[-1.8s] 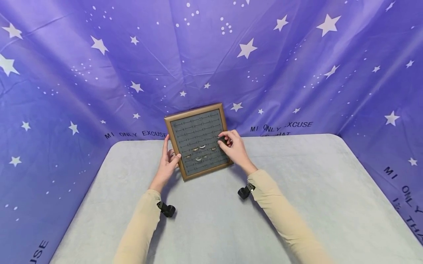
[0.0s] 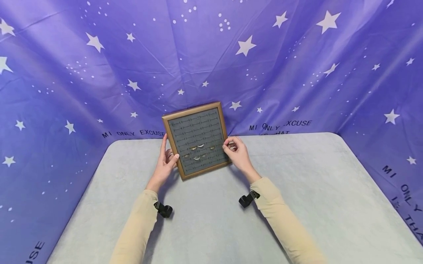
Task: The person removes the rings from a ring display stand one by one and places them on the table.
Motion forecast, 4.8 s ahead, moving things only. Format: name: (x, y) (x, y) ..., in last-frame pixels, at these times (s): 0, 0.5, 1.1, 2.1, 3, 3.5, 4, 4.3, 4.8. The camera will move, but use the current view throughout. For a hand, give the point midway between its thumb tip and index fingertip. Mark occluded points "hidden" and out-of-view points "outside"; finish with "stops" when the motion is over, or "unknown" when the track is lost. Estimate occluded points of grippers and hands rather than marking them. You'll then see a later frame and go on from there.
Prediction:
thin silver ring: (223, 145) (231, 149) (239, 154) (255, 168) (258, 169) stops
right hand: (227, 146) (235, 151) (245, 156) (260, 169) (263, 170) (263, 169) (257, 167) (248, 166) (237, 162)

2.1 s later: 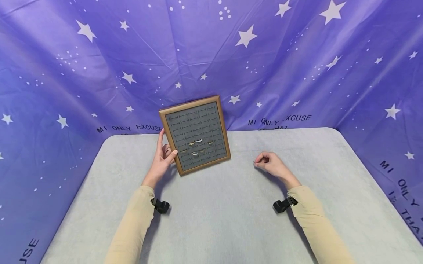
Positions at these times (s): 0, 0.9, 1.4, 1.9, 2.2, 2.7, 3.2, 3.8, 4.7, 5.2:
right hand: (259, 165) (262, 166) (262, 164) (256, 162) (247, 162) (235, 158) (230, 149) (220, 145) (206, 142) (202, 145)

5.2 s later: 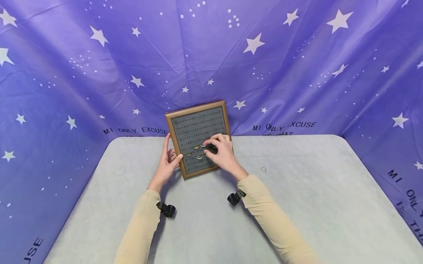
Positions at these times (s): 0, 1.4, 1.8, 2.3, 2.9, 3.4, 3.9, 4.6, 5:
wide silver ring: (204, 146) (212, 147) (220, 150) (230, 155) (241, 160) (256, 159) (264, 159) (273, 164) (276, 167)
right hand: (206, 149) (215, 148) (224, 151) (233, 157) (244, 163) (259, 161) (268, 161) (278, 165) (281, 167)

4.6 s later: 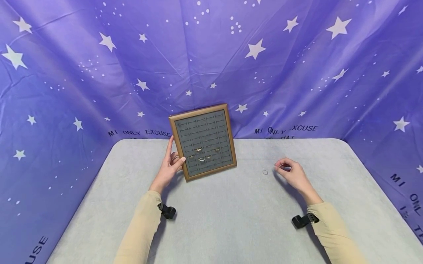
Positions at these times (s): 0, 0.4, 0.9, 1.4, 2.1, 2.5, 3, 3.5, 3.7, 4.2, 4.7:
right hand: (280, 168) (282, 170) (284, 175) (285, 173) (279, 169) (265, 174) (249, 175) (232, 167) (227, 165) (215, 154) (204, 152)

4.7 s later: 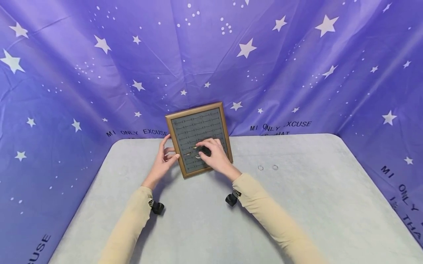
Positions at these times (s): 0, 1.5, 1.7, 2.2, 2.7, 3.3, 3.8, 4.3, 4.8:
gold ring: (195, 147) (196, 150) (197, 151) (211, 152) (224, 154) (239, 156) (249, 158) (259, 158) (267, 162)
left hand: (176, 145) (173, 131) stops
right hand: (200, 149) (199, 152) (201, 155) (214, 156) (229, 156) (244, 161) (254, 162) (265, 162) (273, 164)

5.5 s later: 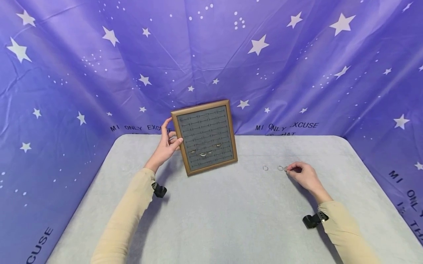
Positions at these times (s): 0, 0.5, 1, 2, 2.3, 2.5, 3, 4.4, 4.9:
gold ring: (286, 169) (292, 169) (295, 169) hidden hidden hidden (294, 167) stops
right hand: (292, 171) (298, 170) (300, 170) (289, 168) (281, 167) (275, 167) (259, 166) (221, 154) (207, 155)

